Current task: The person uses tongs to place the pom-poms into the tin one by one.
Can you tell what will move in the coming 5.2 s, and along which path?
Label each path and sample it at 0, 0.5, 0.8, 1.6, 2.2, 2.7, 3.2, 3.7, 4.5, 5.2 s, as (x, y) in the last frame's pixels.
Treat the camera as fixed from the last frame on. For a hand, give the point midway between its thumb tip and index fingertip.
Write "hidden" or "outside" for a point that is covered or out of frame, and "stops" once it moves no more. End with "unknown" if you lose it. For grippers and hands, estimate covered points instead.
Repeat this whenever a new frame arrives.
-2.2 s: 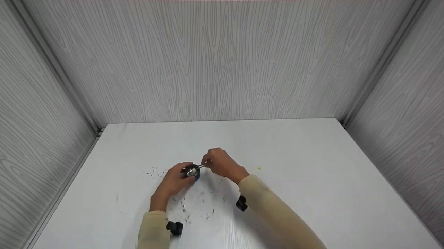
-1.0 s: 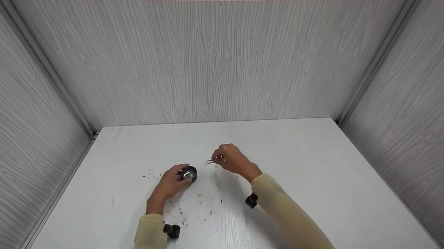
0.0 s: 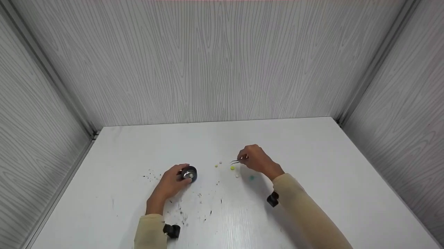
metal tweezers: (239, 160) (241, 162) (242, 163) (241, 162) (239, 162) (233, 161) (223, 161) (216, 163) (205, 164) (199, 166)
yellow-green pom-pom: (232, 168) (232, 168) (232, 168) (232, 168) (228, 166) (222, 166) (213, 167) (205, 168) (195, 170) (189, 172)
right hand: (236, 157) (238, 159) (238, 159) (238, 159) (235, 159) (229, 159) (219, 159) (212, 159) (201, 161) (195, 163)

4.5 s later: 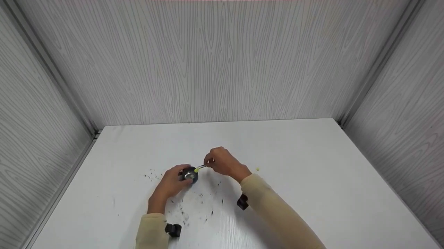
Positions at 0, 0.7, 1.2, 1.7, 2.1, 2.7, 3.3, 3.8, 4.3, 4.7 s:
metal tweezers: (206, 165) (200, 166) (201, 166) (210, 166) (226, 164) (252, 164) (263, 170) stops
yellow-green pom-pom: (196, 170) (191, 172) (187, 178) stops
right hand: (203, 161) (196, 163) (197, 162) (206, 162) (221, 161) (247, 162) (257, 168) (261, 169) stops

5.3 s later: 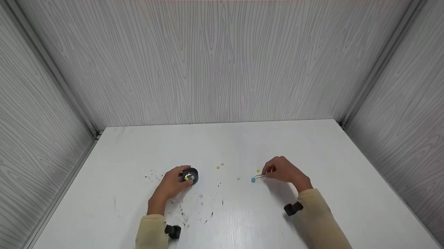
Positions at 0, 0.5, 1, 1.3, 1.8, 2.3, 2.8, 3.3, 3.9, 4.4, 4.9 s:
metal tweezers: (264, 174) (263, 173) (261, 171) (258, 170) (249, 168) (240, 167) (231, 167) (223, 168) (215, 169) (209, 168) (205, 168)
teal pom-pom: (253, 179) (252, 178) (249, 176) (246, 175) (237, 173) (228, 173) (219, 173) (211, 173) (203, 175) (198, 174) (194, 175)
right hand: (261, 173) (260, 171) (258, 169) (255, 168) (245, 166) (236, 165) (228, 165) (219, 165) (211, 166) (205, 164) (202, 164)

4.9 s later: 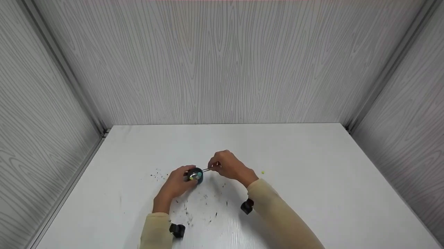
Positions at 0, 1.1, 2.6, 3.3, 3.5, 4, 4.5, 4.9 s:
metal tweezers: (210, 168) (207, 170) (209, 171) (227, 168) (233, 167) (244, 171) (252, 173) (255, 173)
right hand: (207, 164) (203, 166) (205, 166) (224, 165) (229, 164) (239, 167) (248, 169) (250, 171)

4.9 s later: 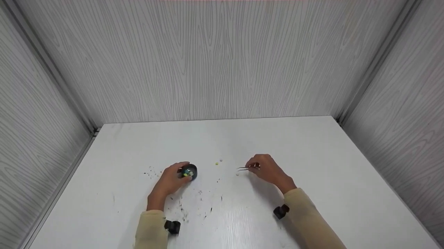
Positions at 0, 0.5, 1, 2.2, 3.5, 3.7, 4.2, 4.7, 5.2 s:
metal tweezers: (248, 167) (248, 169) (248, 170) (247, 170) (244, 167) (242, 166) (237, 166) (230, 166) (225, 165)
small white pom-pom: (237, 174) (237, 174) (237, 174) (235, 174) (233, 171) (231, 171) (225, 170) (218, 171) (212, 170)
right hand: (244, 165) (245, 166) (246, 167) (244, 167) (240, 164) (239, 163) (233, 162) (226, 163) (220, 163)

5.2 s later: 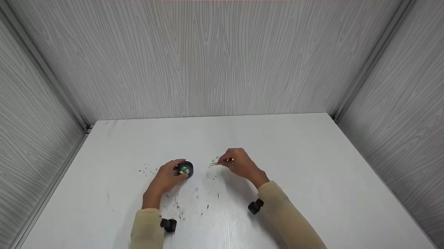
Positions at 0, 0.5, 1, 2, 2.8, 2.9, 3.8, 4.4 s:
metal tweezers: (221, 163) (210, 164) (203, 165) (200, 162) (223, 159) (226, 158) (251, 159) (263, 159)
small white pom-pom: (209, 167) (198, 168) (192, 168) (186, 171) stops
right hand: (217, 160) (206, 160) (200, 161) (197, 158) (220, 155) (222, 155) (247, 156) (258, 156)

